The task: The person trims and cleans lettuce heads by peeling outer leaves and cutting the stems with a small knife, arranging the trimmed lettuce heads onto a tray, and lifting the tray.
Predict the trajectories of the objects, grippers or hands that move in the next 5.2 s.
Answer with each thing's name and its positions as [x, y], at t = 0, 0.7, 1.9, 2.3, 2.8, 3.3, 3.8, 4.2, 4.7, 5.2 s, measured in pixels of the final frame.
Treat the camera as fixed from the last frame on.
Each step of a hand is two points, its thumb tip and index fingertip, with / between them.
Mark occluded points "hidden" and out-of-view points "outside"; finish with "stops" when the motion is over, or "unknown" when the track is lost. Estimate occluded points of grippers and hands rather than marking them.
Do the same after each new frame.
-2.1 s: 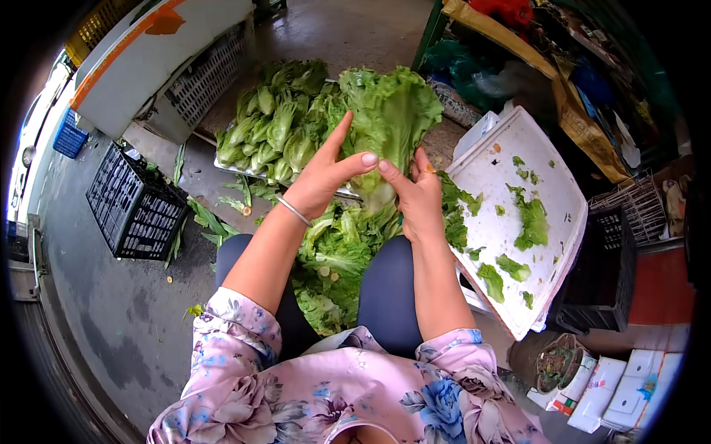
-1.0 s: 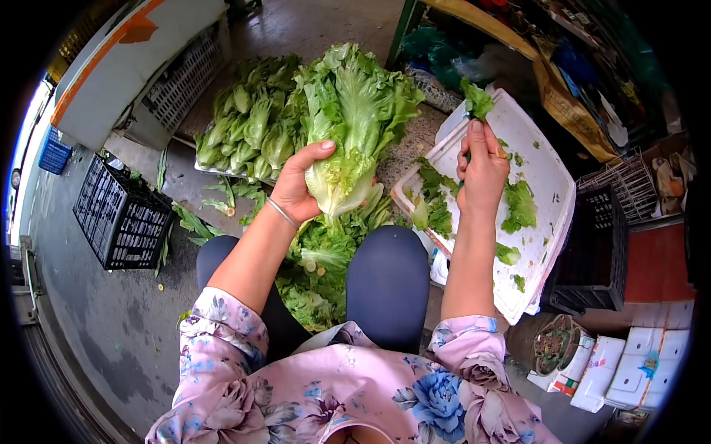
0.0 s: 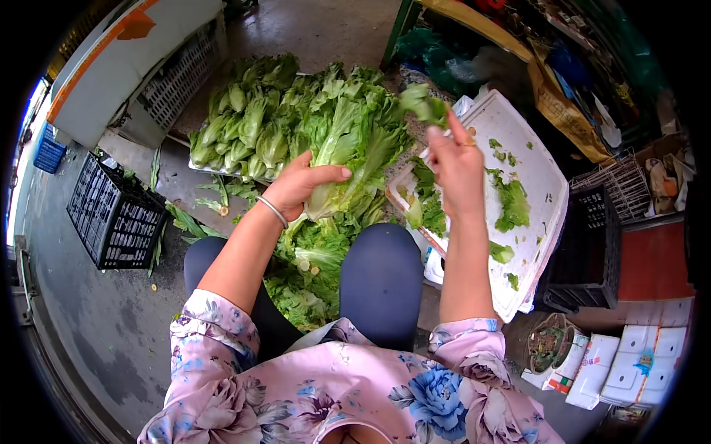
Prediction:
leafy lettuce head: [351, 147] [354, 146] [284, 75] [276, 82] [256, 92] [307, 87] [305, 94] [309, 95] [324, 97] [320, 109]
small green-handled knife: [419, 131] [441, 124] [352, 129] [355, 157] [362, 215] [342, 115] [321, 207] [364, 108] [378, 127] [430, 163]
left hand: [346, 172]/[340, 157] [343, 185]/[308, 144] [301, 108]/[294, 95] [220, 108]/[288, 80] [231, 95]/[285, 80] [288, 95]/[315, 97] [274, 92]/[311, 94] [255, 94]/[324, 91] [278, 94]/[328, 98] [275, 98]/[333, 105]
right hand: [430, 131]/[440, 114] [426, 126]/[430, 118] [327, 128]/[342, 118] [328, 141]/[335, 131] [361, 180]/[349, 185] [346, 117]/[360, 159] [327, 195]/[350, 228] [334, 123]/[345, 116] [363, 121]/[366, 114] [376, 151]/[381, 130]

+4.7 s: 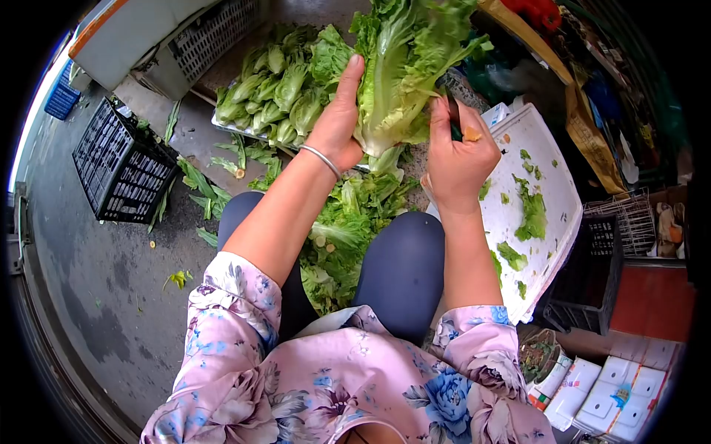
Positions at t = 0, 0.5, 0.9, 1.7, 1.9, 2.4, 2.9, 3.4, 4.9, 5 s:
leafy lettuce head: [402, 72] [391, 83] [398, 82] [424, 69] [425, 76] [433, 99] [431, 103] [342, 102] [421, 92] [421, 92]
small green-handled knife: [453, 115] [510, 162] [403, 146] [515, 169] [506, 167] [546, 195] [556, 215] [442, 154] [422, 94] [471, 129]
left hand: [355, 57]/[398, 75] [346, 61]/[398, 83] [365, 66]/[401, 82] [409, 121]/[375, 48] [395, 116]/[391, 60] [379, 125]/[411, 84] [385, 127]/[412, 91] [358, 94]/[370, 110] [347, 93]/[362, 97] [357, 98]/[370, 104]
right hand: [439, 106]/[444, 100] [462, 138]/[468, 119] [396, 149]/[399, 127] [548, 157]/[517, 126] [487, 163]/[523, 107] [588, 140]/[584, 128] [595, 172]/[589, 165] [433, 119]/[427, 123] [413, 101]/[422, 94] [462, 134]/[469, 127]

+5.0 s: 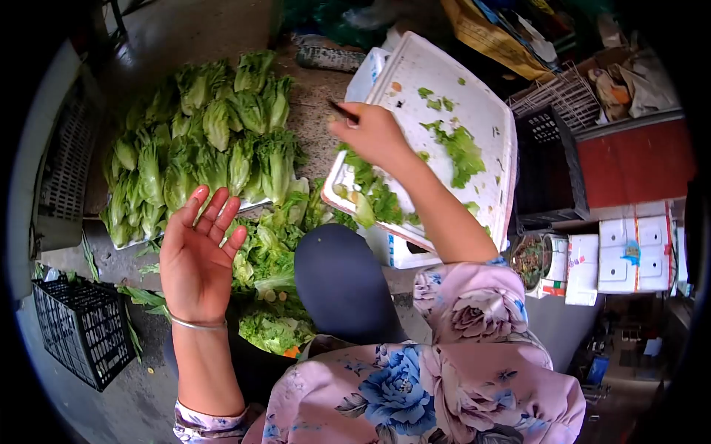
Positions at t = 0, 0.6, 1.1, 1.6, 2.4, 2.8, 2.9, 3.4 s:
small green-handled knife: [345, 113] hidden hidden [525, 233] [308, 104] hidden hidden hidden
white foam box lid: [433, 144] [451, 153] [478, 116] [442, 153] [451, 128] stops
tray of trimmed lettuce: [202, 150] [202, 150] [202, 150] [202, 150] [202, 150] [185, 157] [188, 154] [190, 142]
left hand: [186, 205]/[207, 188] [340, 165]/[333, 149] [355, 200]/[349, 194] [364, 233]/[330, 242] [121, 246]/[125, 250] [102, 219]/[113, 222] [104, 210]/[117, 211] [93, 209]/[105, 211]
right hand: [337, 127]/[343, 110] [546, 219]/[533, 212] [609, 155]/[594, 136] [519, 233]/[522, 229] [303, 118]/[307, 121] [286, 108]/[287, 121] [288, 107]/[285, 119] [306, 114]/[310, 115]

